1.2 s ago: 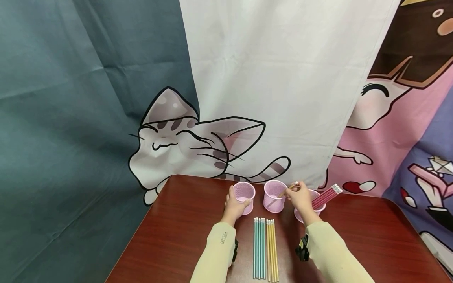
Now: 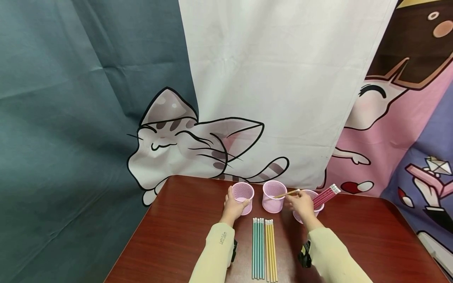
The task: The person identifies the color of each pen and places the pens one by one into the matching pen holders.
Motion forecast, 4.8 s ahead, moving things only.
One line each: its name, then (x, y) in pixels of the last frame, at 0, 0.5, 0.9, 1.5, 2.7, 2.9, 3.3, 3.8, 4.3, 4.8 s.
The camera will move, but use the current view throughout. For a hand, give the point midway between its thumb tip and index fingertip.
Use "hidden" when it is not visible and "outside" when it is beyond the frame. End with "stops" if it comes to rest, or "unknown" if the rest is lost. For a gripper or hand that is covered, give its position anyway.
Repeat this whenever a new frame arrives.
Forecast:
yellow pencil: (275, 250) (275, 250) (275, 250) (275, 250) (278, 251) (278, 251) (279, 251) (280, 249) (279, 243) (279, 236)
right hand: (289, 197) (285, 206) (277, 223) (277, 235) (277, 238) (277, 238) (278, 238) (278, 237) (277, 230) (278, 222)

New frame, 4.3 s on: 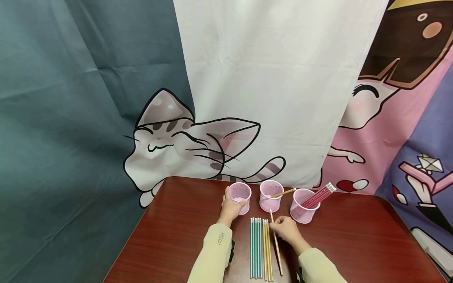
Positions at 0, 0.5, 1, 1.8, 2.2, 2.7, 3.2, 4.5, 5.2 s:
yellow pencil: (276, 242) (276, 235) (276, 228) (278, 218) (280, 214) (284, 205) (289, 189) (286, 188) (280, 194)
right hand: (274, 229) (276, 221) (276, 215) (280, 207) (282, 201) (287, 192) (296, 182) (295, 185) (286, 191)

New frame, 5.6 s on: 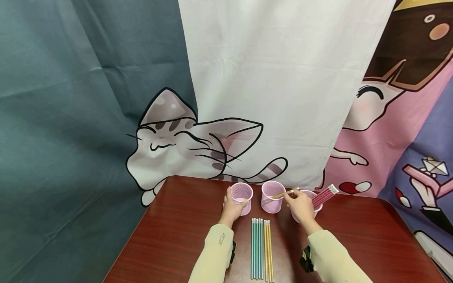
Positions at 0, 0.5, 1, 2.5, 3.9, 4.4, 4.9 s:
yellow pencil: (271, 251) (271, 251) (271, 251) (272, 251) (276, 249) (279, 240) (282, 234)
right hand: (286, 196) (285, 200) (281, 214) (274, 239) (275, 237) (275, 225) (278, 219)

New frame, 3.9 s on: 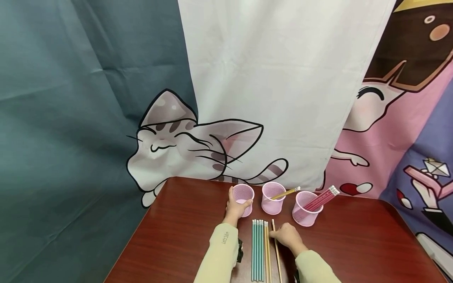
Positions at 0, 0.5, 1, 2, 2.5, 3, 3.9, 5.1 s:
yellow pencil: (277, 251) (280, 241) (282, 235) (283, 220) (285, 211) (286, 200) (291, 186) (286, 190)
right hand: (275, 238) (276, 227) (279, 221) (283, 207) (286, 199) (290, 189) (296, 181) (292, 188)

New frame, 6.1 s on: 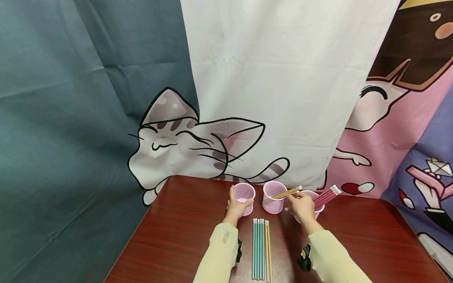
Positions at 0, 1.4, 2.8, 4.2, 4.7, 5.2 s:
yellow pencil: (270, 251) (270, 251) (274, 252) (281, 242) (286, 230) (286, 223)
right hand: (289, 197) (275, 219) (276, 240) (280, 227) (283, 216) (284, 210)

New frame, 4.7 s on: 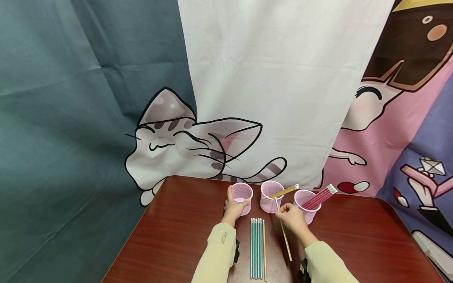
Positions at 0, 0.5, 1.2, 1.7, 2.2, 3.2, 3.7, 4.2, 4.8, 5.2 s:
yellow pencil: (283, 229) (284, 222) (284, 212) (285, 207) (288, 201) (289, 189) (292, 184) stops
right hand: (280, 215) (282, 209) (284, 199) (286, 196) (289, 190) (296, 182) stops

